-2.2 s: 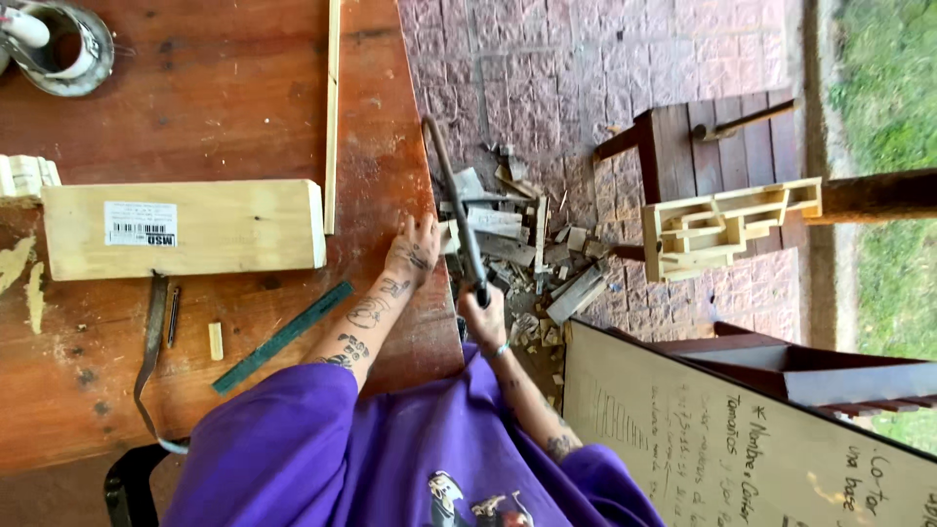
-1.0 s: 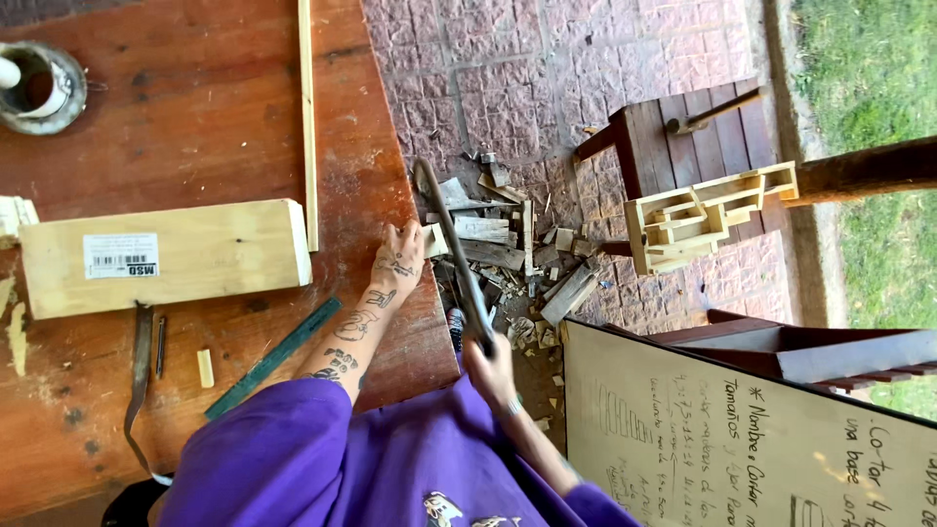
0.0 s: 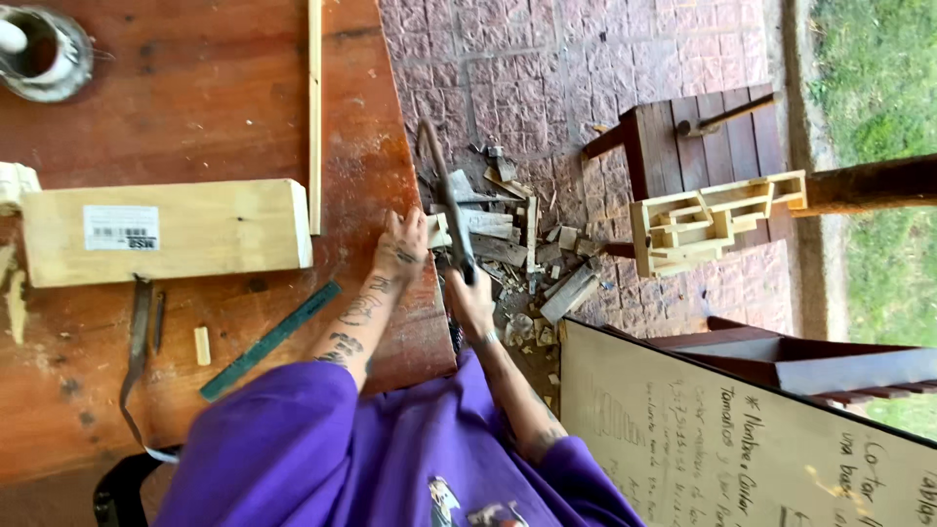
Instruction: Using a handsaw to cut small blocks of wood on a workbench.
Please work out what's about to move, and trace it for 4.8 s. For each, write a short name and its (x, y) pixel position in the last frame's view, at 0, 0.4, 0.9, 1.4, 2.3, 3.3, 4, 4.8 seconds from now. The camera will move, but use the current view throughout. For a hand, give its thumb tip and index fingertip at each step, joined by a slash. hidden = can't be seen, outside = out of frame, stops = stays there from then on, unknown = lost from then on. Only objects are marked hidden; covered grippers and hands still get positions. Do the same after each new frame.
metal hacksaw: (448, 201) (447, 198) (457, 202) (455, 207) (461, 217) (443, 207) (466, 254) (467, 246)
left hand: (418, 232)/(416, 219) (423, 250)/(415, 222) (428, 257)/(422, 222) (429, 261)/(424, 224) (437, 268)/(429, 235) (416, 203)/(411, 214) stops
right hand: (442, 280)/(444, 295) (445, 275)/(448, 288) (451, 284)/(455, 299) (448, 291)/(449, 306) (455, 303)/(458, 330) (443, 290)/(448, 315) (478, 352)/(483, 371) (474, 346)/(479, 360)

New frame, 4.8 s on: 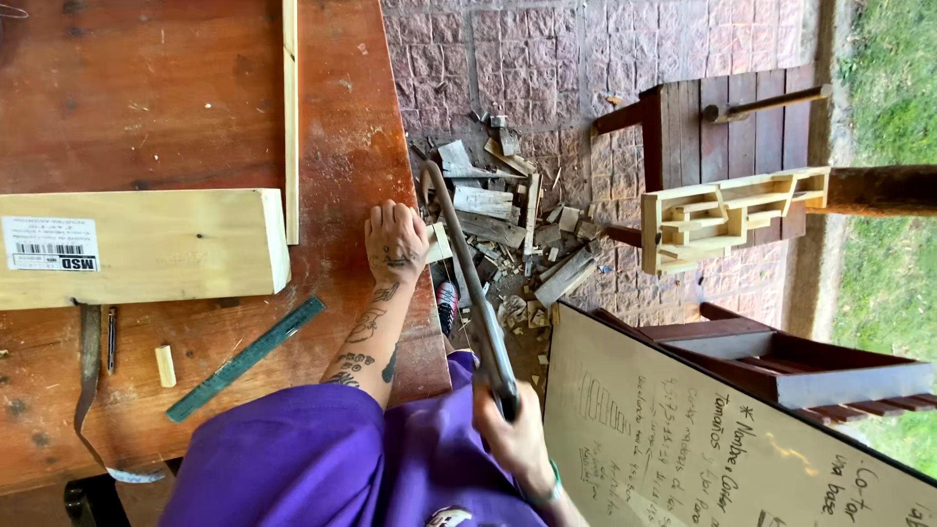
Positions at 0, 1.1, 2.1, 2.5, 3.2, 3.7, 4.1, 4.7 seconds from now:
metal hacksaw: (471, 280) (471, 264) (450, 226) (452, 235) (444, 206) (475, 268) (478, 279) (460, 238)
right hand: (474, 400)/(478, 420) (473, 375)/(478, 400) (452, 310)/(459, 323) (459, 329)/(468, 343) (438, 295)/(442, 315) (473, 390)/(483, 415) (482, 382)/(488, 402) (453, 350)/(456, 367)

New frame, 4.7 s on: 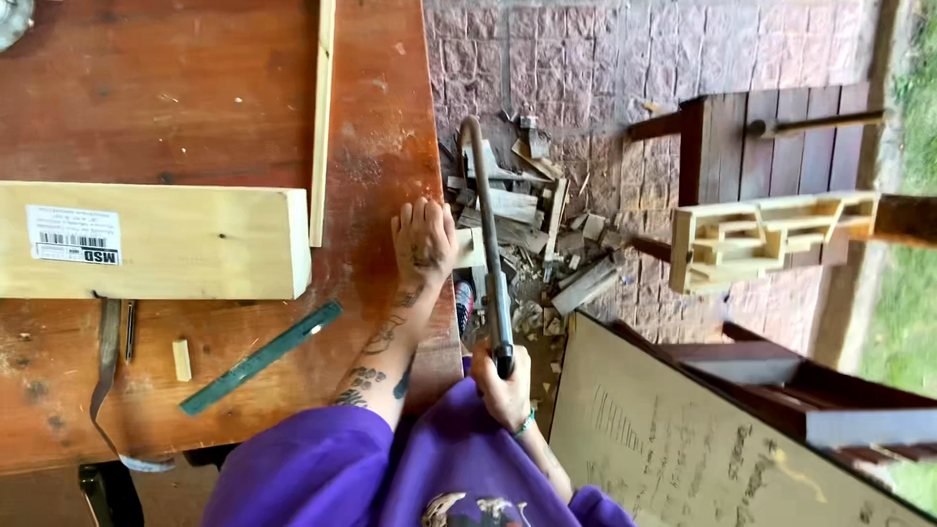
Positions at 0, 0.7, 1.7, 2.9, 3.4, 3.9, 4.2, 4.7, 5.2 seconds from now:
metal hacksaw: (489, 240) (447, 234) (480, 233) (491, 247) (489, 260) (487, 240) (490, 213) (471, 199) (473, 208)
small pale wood block with saw cut: (466, 247) (455, 227) (458, 229) (442, 224) (453, 228) (459, 244) (461, 245) (454, 228) (441, 243)
left hand: (446, 204)/(438, 219) (424, 182)/(430, 162) (430, 178)/(437, 155) (450, 267)/(423, 217) (436, 188)/(431, 228) (439, 207)/(436, 222) (439, 210)/(441, 239) (436, 199)/(430, 205) (449, 263)/(433, 219)
right hand: (476, 357)/(478, 376) (437, 352)/(453, 364) (486, 347)/(491, 369) (487, 377)/(497, 391) (477, 379)/(478, 397) (486, 332)/(487, 351) (480, 310)/(490, 326) (466, 311)/(468, 334) (471, 312)/(475, 333)

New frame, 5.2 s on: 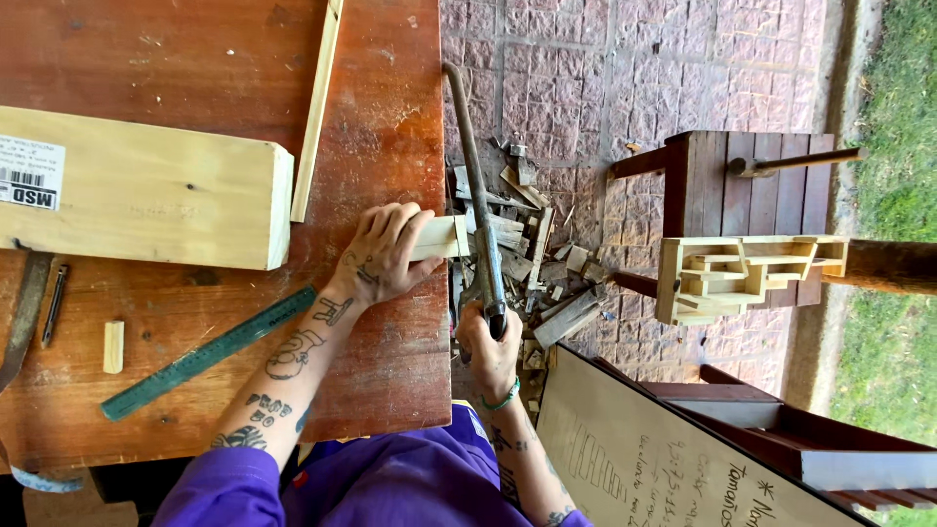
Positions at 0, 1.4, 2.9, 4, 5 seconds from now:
metal hacksaw: (477, 199) (485, 247) (495, 194) (489, 204) (501, 241)
small pale wood block with saw cut: (436, 239) (442, 240) (454, 230) (448, 219) (446, 225)
left hand: (443, 262)/(430, 213) (445, 265)/(432, 220) (458, 252)/(450, 205) (448, 243)/(443, 192) (448, 245)/(439, 197)
right hand: (465, 315)/(467, 339) (476, 357)/(473, 385) (475, 290)/(474, 320) (469, 306)/(472, 330) (487, 359)/(490, 387)

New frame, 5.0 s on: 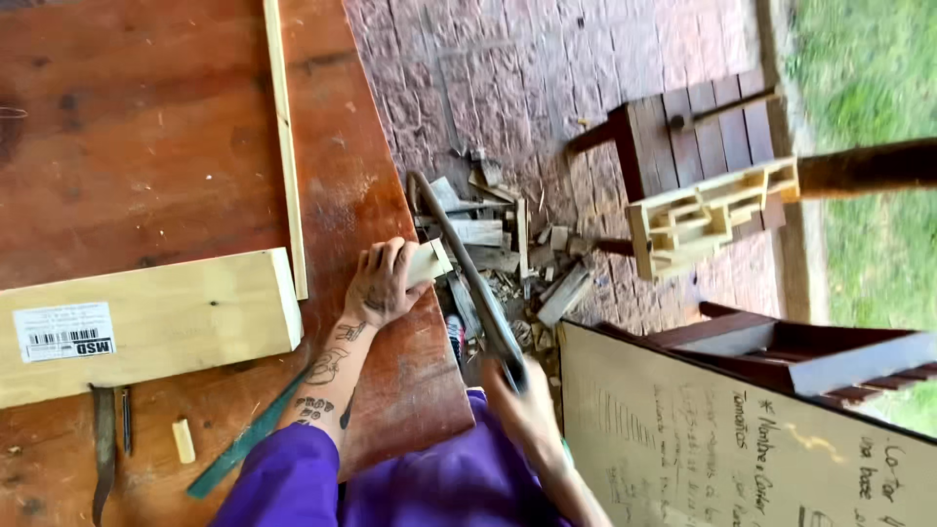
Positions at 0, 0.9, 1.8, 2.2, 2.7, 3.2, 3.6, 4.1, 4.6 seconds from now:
metal hacksaw: (470, 274) (464, 272) (485, 276) (486, 273) (492, 281) (465, 242) (459, 240) (446, 218) (480, 271)
small pale wood block with saw cut: (425, 263) (425, 255) (427, 242) (427, 248) (426, 249) (427, 248) (426, 245) (426, 250) (428, 253)
left hand: (431, 279)/(412, 244) (434, 273)/(416, 234) (434, 260)/(411, 224) (435, 268)/(413, 229) (437, 265)/(413, 231) (437, 265)/(413, 229) (434, 263)/(412, 228) (436, 268)/(417, 232) (440, 268)/(414, 234)
right hand: (482, 370)/(489, 392) (488, 370)/(501, 392) (512, 382)/(525, 405) (509, 368)/(526, 393) (510, 393)/(514, 412) (481, 336)/(488, 356) (478, 339)/(482, 358) (456, 297)/(462, 313) (507, 369)/(517, 387)

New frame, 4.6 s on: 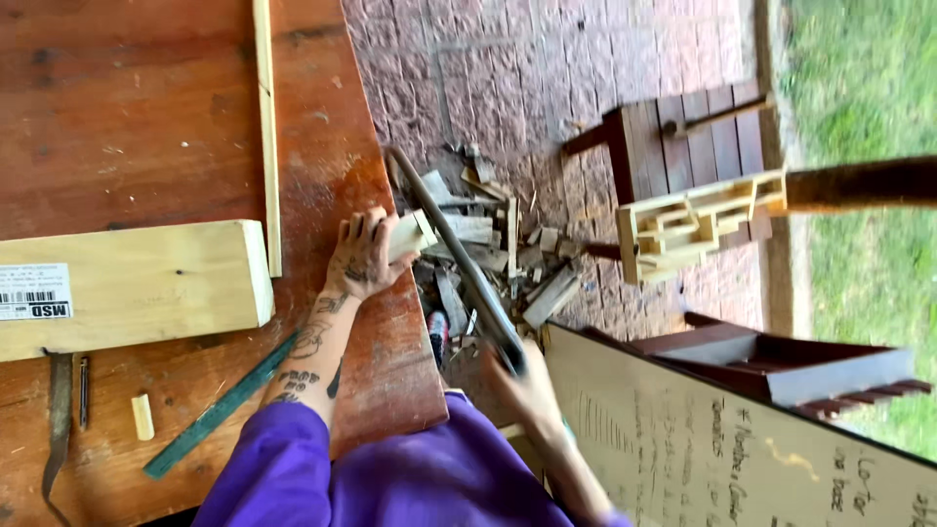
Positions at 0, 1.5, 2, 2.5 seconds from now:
metal hacksaw: (458, 255) (371, 236) (375, 275) (386, 287)
small pale wood block with saw cut: (407, 236) (342, 255) (363, 266) (374, 268)
left hand: (419, 252)/(393, 216) (330, 267)/(324, 242) (357, 265)/(354, 250) (366, 289)/(359, 269)
right hand: (483, 356)/(491, 374) (400, 355)/(410, 381) (406, 381)/(421, 406) (410, 388)/(430, 419)

